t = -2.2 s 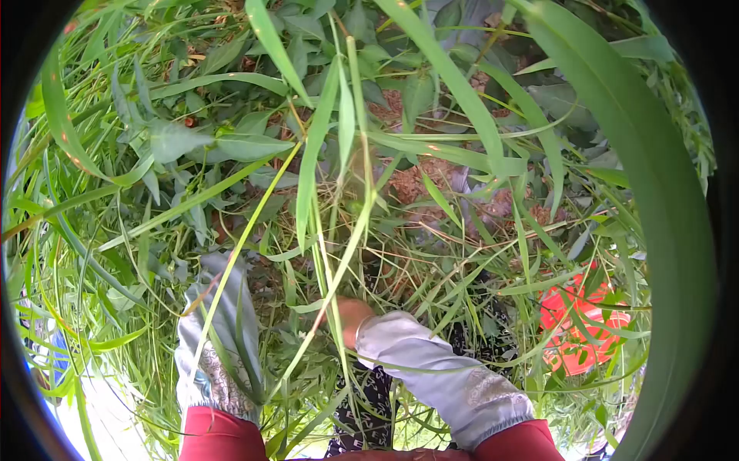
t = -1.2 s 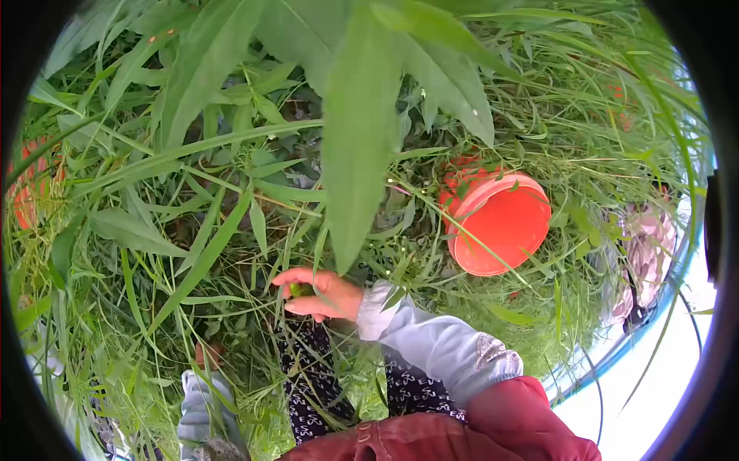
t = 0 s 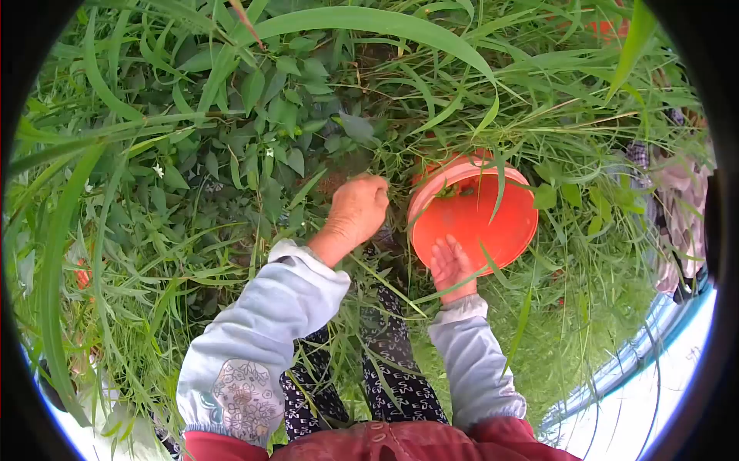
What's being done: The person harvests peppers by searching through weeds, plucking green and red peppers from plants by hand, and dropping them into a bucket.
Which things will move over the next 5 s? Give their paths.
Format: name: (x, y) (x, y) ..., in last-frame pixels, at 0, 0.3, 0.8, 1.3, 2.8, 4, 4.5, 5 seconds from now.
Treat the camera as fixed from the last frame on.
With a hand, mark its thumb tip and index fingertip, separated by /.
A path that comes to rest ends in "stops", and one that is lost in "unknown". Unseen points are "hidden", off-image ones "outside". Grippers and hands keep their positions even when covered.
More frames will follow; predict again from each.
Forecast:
handful of green peppers: hidden hidden hidden (319, 190) (412, 129) (367, 161) (371, 225) (369, 233)
pepper plant with white flowers: (254, 127) (254, 127) (254, 127) (254, 127) (254, 127) (257, 156) (264, 154) (263, 149)
left hand: (381, 192)/(383, 186) (338, 163)/(336, 157) (324, 194)/(321, 188) (303, 214)/(302, 198) (322, 201)/(319, 189) (302, 223)/(298, 213) (308, 220)/(307, 206) (303, 217)/(307, 205)
right hand: (463, 244)/(450, 237) (391, 245)/(382, 237) (365, 138)/(364, 131) (318, 189)/(321, 178) (398, 134)/(397, 122) (362, 158)/(360, 147) (370, 194)/(364, 198) (333, 214)/(341, 203)

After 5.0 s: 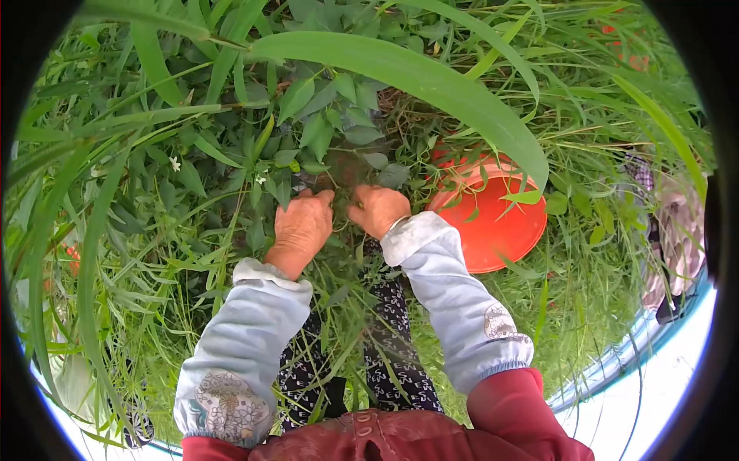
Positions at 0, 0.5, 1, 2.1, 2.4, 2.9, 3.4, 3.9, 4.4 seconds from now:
handful of green peppers: (396, 230) (390, 236) (385, 240) (395, 228) (403, 234) (435, 237) hidden hidden hidden
left hand: (325, 209)/(328, 196) (315, 200)/(322, 186) (362, 248)/(356, 203) (368, 270)/(364, 227) (386, 250)/(380, 234) (394, 292)/(389, 282) (499, 251)/(495, 220) (352, 158)/(348, 156) (317, 164)/(319, 152)
right hand: (354, 207)/(362, 196) (363, 237)/(360, 235) (363, 238)/(358, 237) (400, 206)/(392, 212) (410, 210)/(399, 218) (433, 219)/(429, 226) (507, 235)/(498, 229) (471, 249)/(463, 240) (420, 254)/(412, 250)

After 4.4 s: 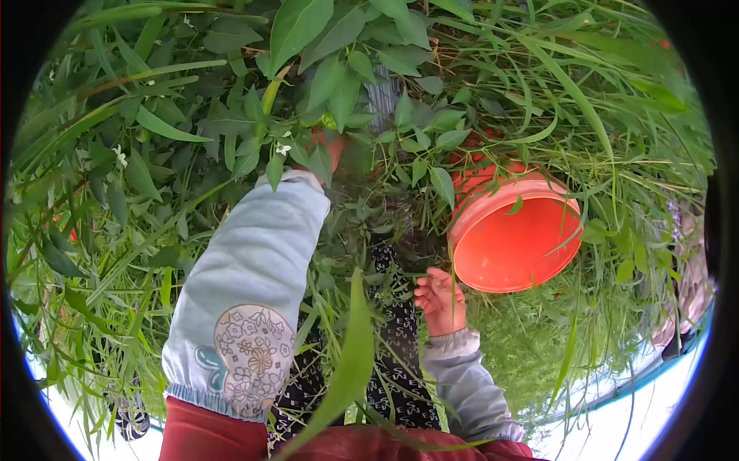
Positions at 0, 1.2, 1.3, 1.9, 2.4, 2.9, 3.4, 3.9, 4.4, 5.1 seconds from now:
pepper plant with white flowers: (277, 98) (281, 102) (283, 101) (353, 46) (265, 120) (264, 105) (220, 76) (232, 76) (254, 111) (242, 119)
left hand: (325, 155)/(328, 140) (295, 168)/(297, 152) (295, 164)/(299, 155) (303, 186)/(300, 162) (327, 189)/(318, 153) (224, 218)/(227, 192) (136, 150)/(147, 118) (130, 145)/(138, 120) (205, 218)/(207, 199) (201, 144)/(215, 149)
right hand: (440, 279)/(431, 271) (322, 200)/(331, 164) (315, 200)/(319, 163) (337, 234)/(331, 229) (393, 315)/(371, 292) (290, 256)/(276, 239) (299, 287)/(301, 266) (301, 297)/(299, 277) (295, 305)/(292, 282) (307, 307)/(305, 291)

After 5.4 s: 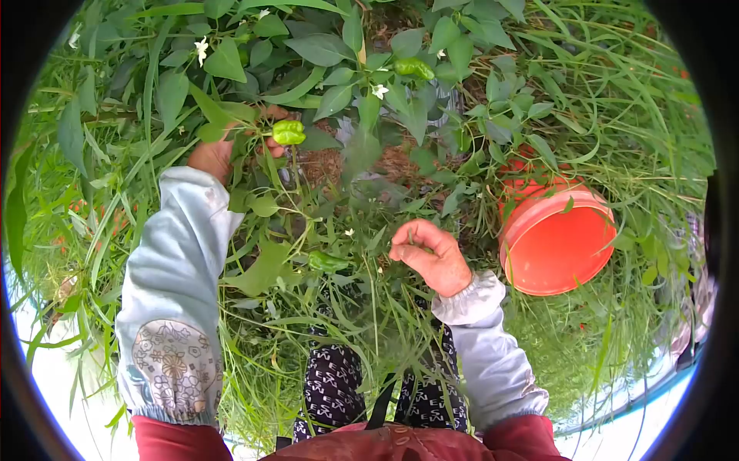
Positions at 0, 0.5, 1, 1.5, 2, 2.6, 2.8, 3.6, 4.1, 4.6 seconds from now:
handful of green peppers: hidden hidden (378, 242) hidden hidden (389, 331) (379, 327) (389, 295) (388, 307) (335, 342)
pepper plant with white flowers: (318, 86) (332, 95) (337, 106) (334, 107) (328, 115) (327, 149) (338, 151) (344, 173) stops
left hand: (264, 107)/(286, 112) (304, 118)/(308, 120) (296, 135)/(304, 132) (297, 129)/(308, 130) (278, 163)/(294, 158) (291, 203)/(302, 196) (299, 211)/(310, 203) (390, 344)/(405, 321) (269, 280)/(267, 273) (215, 222)/(211, 216)
right hand: (396, 253)/(397, 242) (312, 180)/(322, 147) (366, 234)/(360, 242) (355, 267)/(346, 241) (375, 268)/(364, 267) (388, 316)/(369, 327) (380, 308)/(360, 320) (404, 283)/(379, 279) (397, 302)/(379, 288) (325, 347)/(314, 339)

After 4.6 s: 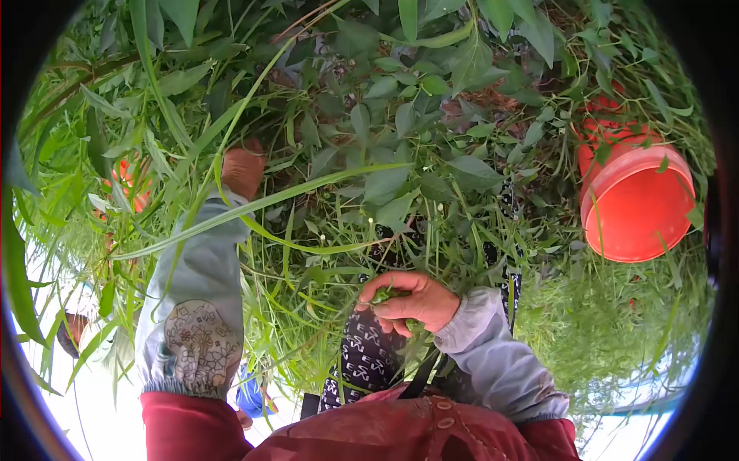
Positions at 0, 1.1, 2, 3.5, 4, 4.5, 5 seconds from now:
handful of green peppers: (393, 304) (345, 265) (337, 262) stops
left hand: (251, 158)/(246, 152) (286, 153)/(286, 146) (270, 139)/(263, 130) (255, 223)/(260, 205) (263, 207)/(253, 191) unknown
right hand: (379, 311)/(365, 299) (335, 280)/(333, 275) (332, 280)/(326, 271) (328, 273)/(322, 266) (330, 274)/(330, 265) stops

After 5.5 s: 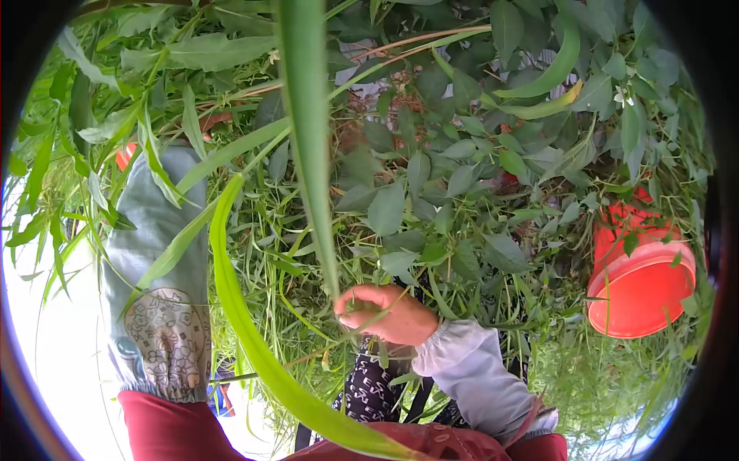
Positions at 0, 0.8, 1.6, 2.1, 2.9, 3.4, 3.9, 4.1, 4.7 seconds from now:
handful of green peppers: (359, 307) (357, 308) (361, 308) (355, 311) (335, 315) (352, 310) (574, 371) (621, 375) hidden
small bunch of green peppers: hidden hidden hidden hidden hidden hidden (563, 338) (645, 344) hidden
right hand: (345, 324)/(344, 317) (344, 322)/(340, 316) (347, 326)/(344, 315) (340, 326)/(337, 319) (336, 325)/(330, 312) (341, 322)/(336, 312) (525, 406)/(511, 392) (635, 364)/(628, 349) (632, 330)/(631, 318)

